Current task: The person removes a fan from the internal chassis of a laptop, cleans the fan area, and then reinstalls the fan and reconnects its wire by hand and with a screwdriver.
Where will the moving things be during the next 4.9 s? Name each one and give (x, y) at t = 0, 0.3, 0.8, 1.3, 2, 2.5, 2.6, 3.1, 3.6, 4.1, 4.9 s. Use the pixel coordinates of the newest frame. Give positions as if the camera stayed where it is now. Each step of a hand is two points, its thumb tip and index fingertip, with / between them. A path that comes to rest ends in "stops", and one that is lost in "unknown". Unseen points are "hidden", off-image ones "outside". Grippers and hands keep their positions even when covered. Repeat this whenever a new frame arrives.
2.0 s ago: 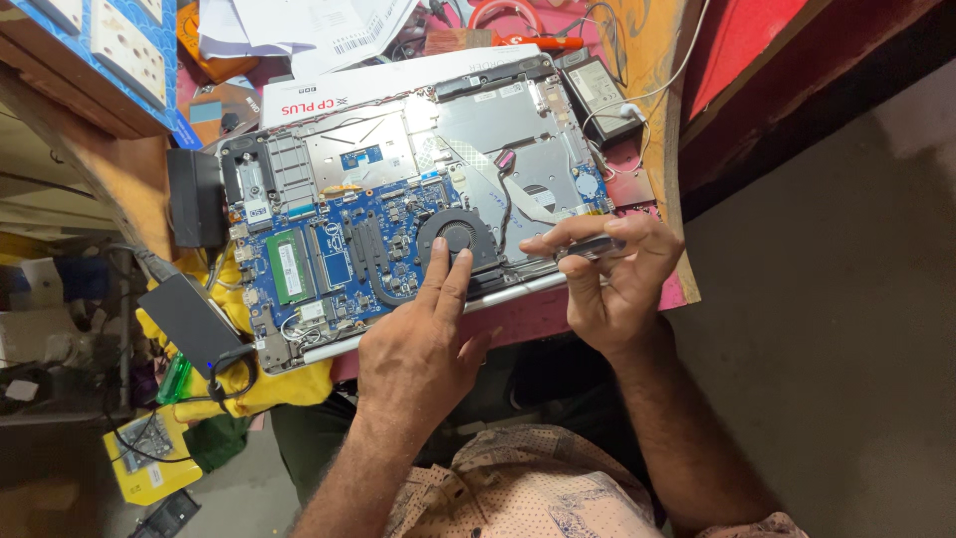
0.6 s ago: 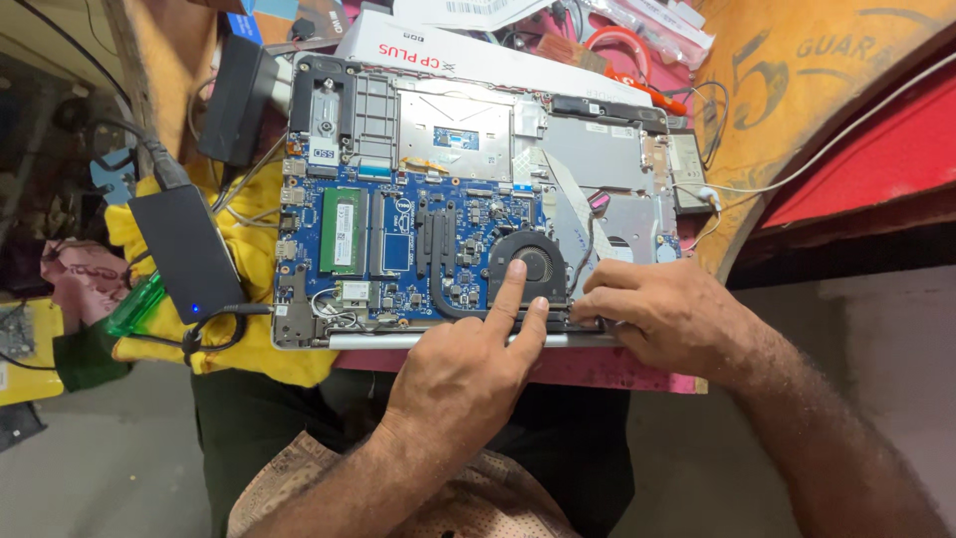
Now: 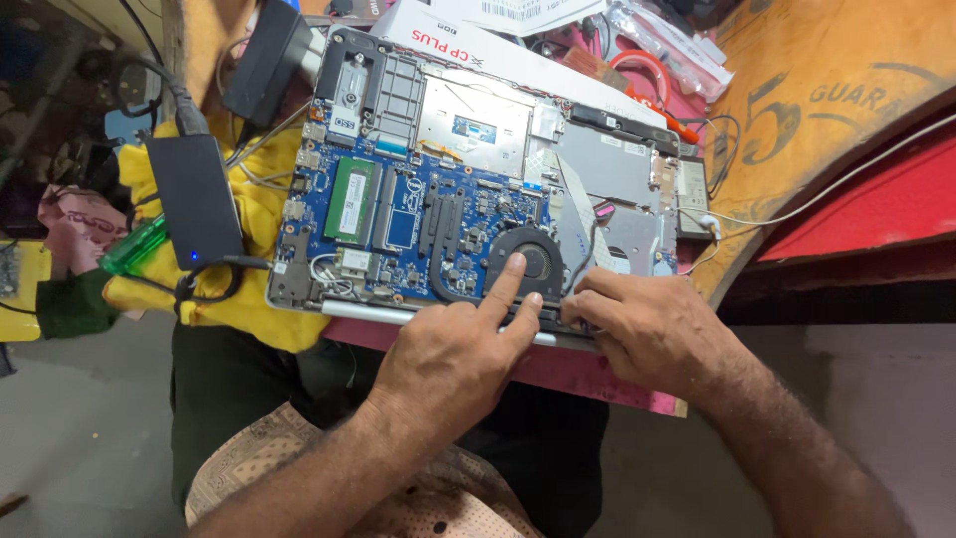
small black-handled screwdriver: (589, 327) (588, 327) (588, 325) (610, 315) hidden hidden hidden (705, 347) (712, 380) (783, 424) (701, 418)
left hand: (498, 340)/(526, 299) (499, 347)/(523, 300) (503, 339)/(523, 297) (510, 348)/(524, 299) (516, 341)/(527, 309) (492, 358)/(517, 327) (496, 357)/(518, 329) (548, 387)/(520, 330) (541, 376)/(516, 328) (536, 363)/(521, 316) (511, 357)/(499, 325)
right hand: (598, 329)/(572, 315) (595, 330)/(570, 315) (602, 335)/(569, 315) (589, 333)/(566, 316) (600, 339)/(574, 316) (592, 371)/(574, 342) (596, 374)/(577, 347) (577, 377)/(589, 365) (580, 366)/(584, 348) (761, 396)/(775, 396) (692, 398)/(697, 385)

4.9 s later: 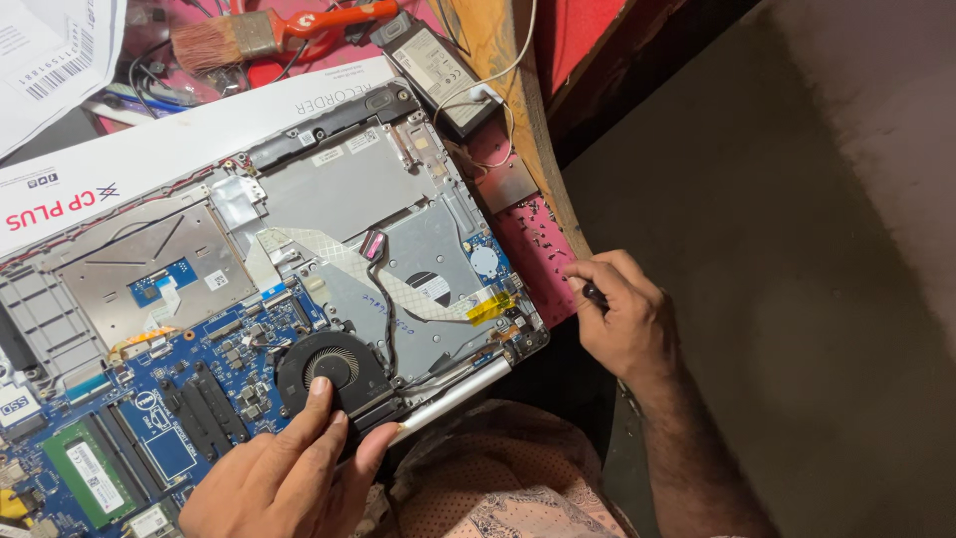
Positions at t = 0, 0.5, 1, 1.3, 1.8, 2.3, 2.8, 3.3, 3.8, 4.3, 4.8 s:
small black-handled screwdriver: (595, 294) (569, 235) (606, 238) (651, 253) (630, 386) (470, 377) (436, 388) (462, 373) (504, 331) (444, 373) (460, 355)
left hand: (379, 425)/(339, 420) (383, 428)/(340, 421) (383, 432)/(338, 422) (376, 431)/(332, 421) (402, 433)/(349, 440) (383, 443)/(350, 399) (385, 439)/(361, 404) (387, 440)/(361, 401) (386, 437)/(361, 404) (388, 441)/(361, 407) (390, 443)/(361, 423)
right hand: (578, 279)/(573, 268) (565, 225)/(549, 214) (583, 225)/(580, 221) (610, 244)/(611, 250) (583, 381)/(581, 387) (438, 356)/(426, 357) (431, 367)/(391, 365) (431, 369)/(420, 351) (475, 344)/(497, 304) (414, 380)/(418, 325) (422, 365)/(435, 308)

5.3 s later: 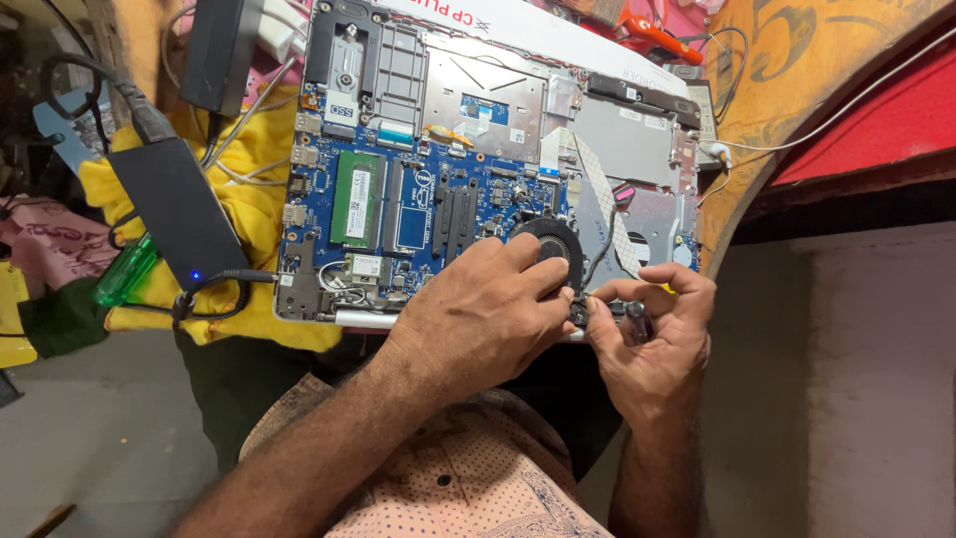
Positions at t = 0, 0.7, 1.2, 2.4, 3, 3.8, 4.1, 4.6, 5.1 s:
small black-handled screwdriver: (629, 315) (750, 316) (709, 326) (676, 293) (782, 310) (632, 287) (632, 278) (605, 304) (695, 319)
left hand: (560, 334)/(550, 308) (566, 333)/(546, 313) (566, 330)/(550, 300) (566, 335)/(559, 302) (571, 334)/(569, 299) (566, 341)/(551, 324) (571, 343)/(550, 329) (560, 350)/(545, 329) (552, 344)/(563, 302)
right hand: (591, 302)/(650, 275) (695, 329)/(773, 277) (681, 320)/(774, 326) (655, 297)/(708, 297) (741, 316)/(821, 312) (598, 291)/(609, 276) (602, 299)/(618, 286) (582, 322)/(605, 296) (557, 325)/(583, 301)

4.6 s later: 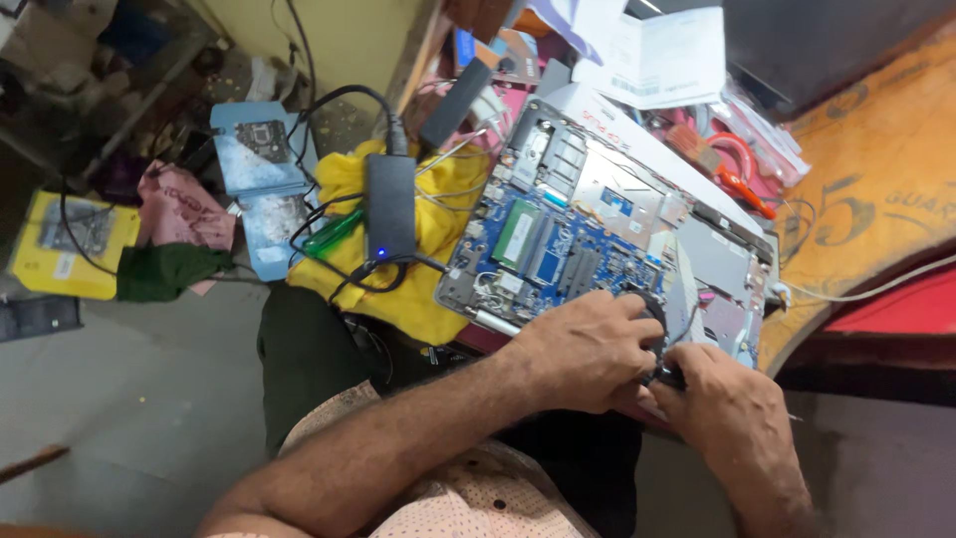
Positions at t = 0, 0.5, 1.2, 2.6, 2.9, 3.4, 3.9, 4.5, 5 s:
small black-handled screwdriver: (672, 375) (752, 410) hidden (777, 393) (765, 391) (749, 394) (654, 351) (655, 341) (676, 380)
left hand: (632, 396)/(623, 375) (629, 387)/(649, 354) (665, 437)/(656, 352) (637, 435)/(649, 342) (633, 431)/(648, 339) (628, 429)/(650, 344) (628, 428)/(644, 342) (632, 425)/(651, 337) (637, 424)/(652, 341)
right hand: (647, 386)/(673, 368) (631, 377)/(658, 363) (654, 358)/(668, 348) (674, 366)/(679, 359) (670, 363)/(680, 358) (658, 363)/(666, 351) (659, 361)/(667, 353) (653, 353)/(661, 350) (639, 351)/(650, 351)

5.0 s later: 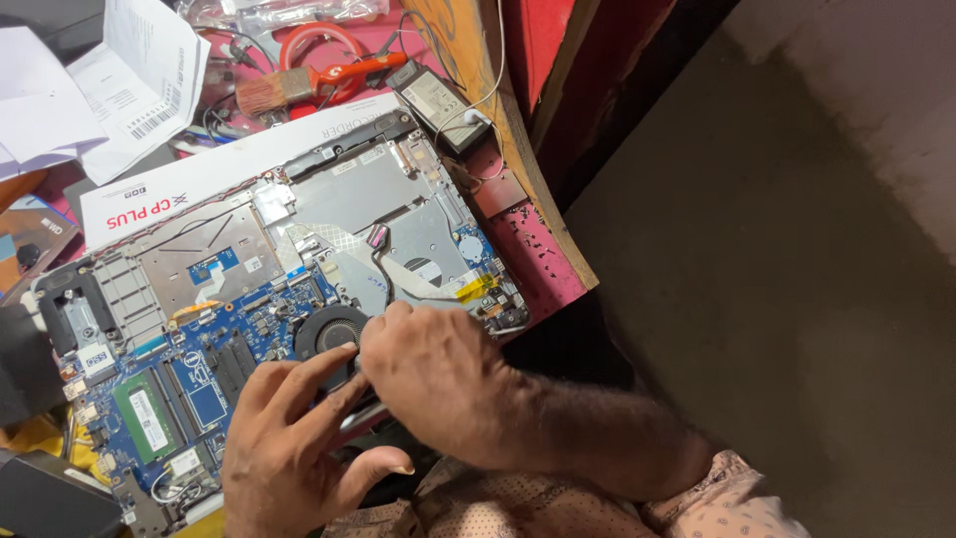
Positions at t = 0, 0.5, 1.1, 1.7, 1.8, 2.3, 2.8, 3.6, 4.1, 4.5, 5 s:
small black-handled screwdriver: (449, 340) (504, 335) (381, 354) (503, 339) (501, 343) (469, 340) (430, 337) (407, 361) (416, 357) (419, 345) (417, 346)
left hand: (417, 461)/(366, 370) (415, 461)/(364, 368) (412, 461)/(358, 369) (417, 463)/(365, 367) (417, 461)/(365, 369) (417, 462)/(366, 368) (426, 460)/(366, 379) (420, 452)/(368, 383) (424, 468)/(368, 413) (421, 478)/(365, 423) (428, 468)/(372, 416)
right hand: (390, 366)/(400, 350) (405, 382)/(413, 344) (391, 354)/(408, 339) (395, 369)/(400, 345) (396, 370)/(400, 345) (401, 365)/(407, 336) (418, 364)/(417, 333) (417, 375)/(395, 353) (433, 367)/(407, 345) (433, 366)/(412, 338) (425, 365)/(420, 331)

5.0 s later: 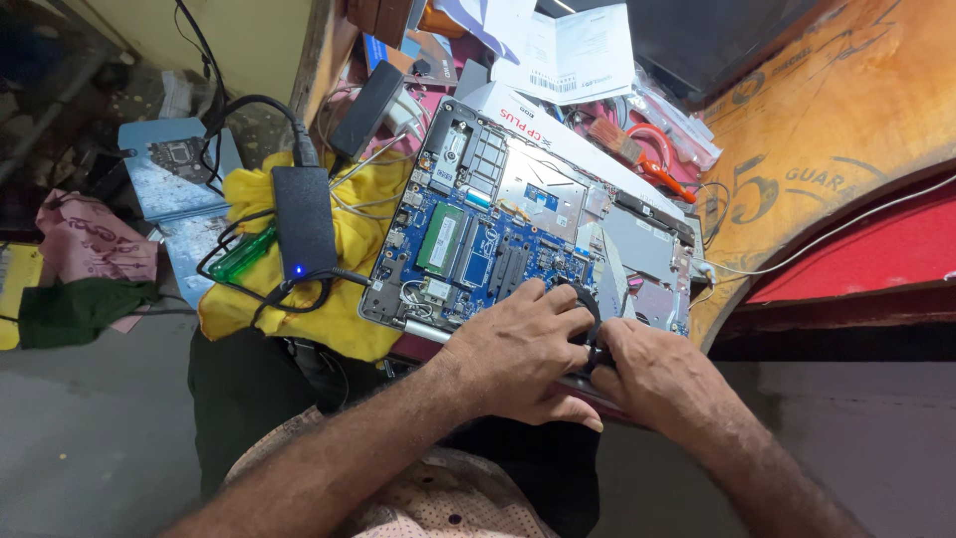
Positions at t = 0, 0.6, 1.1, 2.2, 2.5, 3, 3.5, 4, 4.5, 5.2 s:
small black-handled screwdriver: (602, 354) (713, 366) (690, 377) (700, 366) (694, 357) (690, 364) (689, 355) (679, 345) (690, 343) (725, 385)
left hand: (593, 438)/(555, 369) (593, 415)/(587, 341) (574, 402)/(583, 337) (574, 404)/(579, 340) (572, 406)/(577, 340) (577, 403)/(578, 339) (582, 403)/(587, 338) (591, 412)/(581, 343) (593, 416)/(583, 346) (568, 397)/(580, 340)
right hand: (594, 371)/(614, 347) (701, 361)/(711, 354) (679, 371)/(692, 361) (692, 357)/(695, 345) (691, 354)/(693, 337) (679, 357)/(689, 344) (680, 350)/(685, 333) (672, 346)/(676, 330) (674, 337)/(684, 327) (709, 368)/(717, 364)

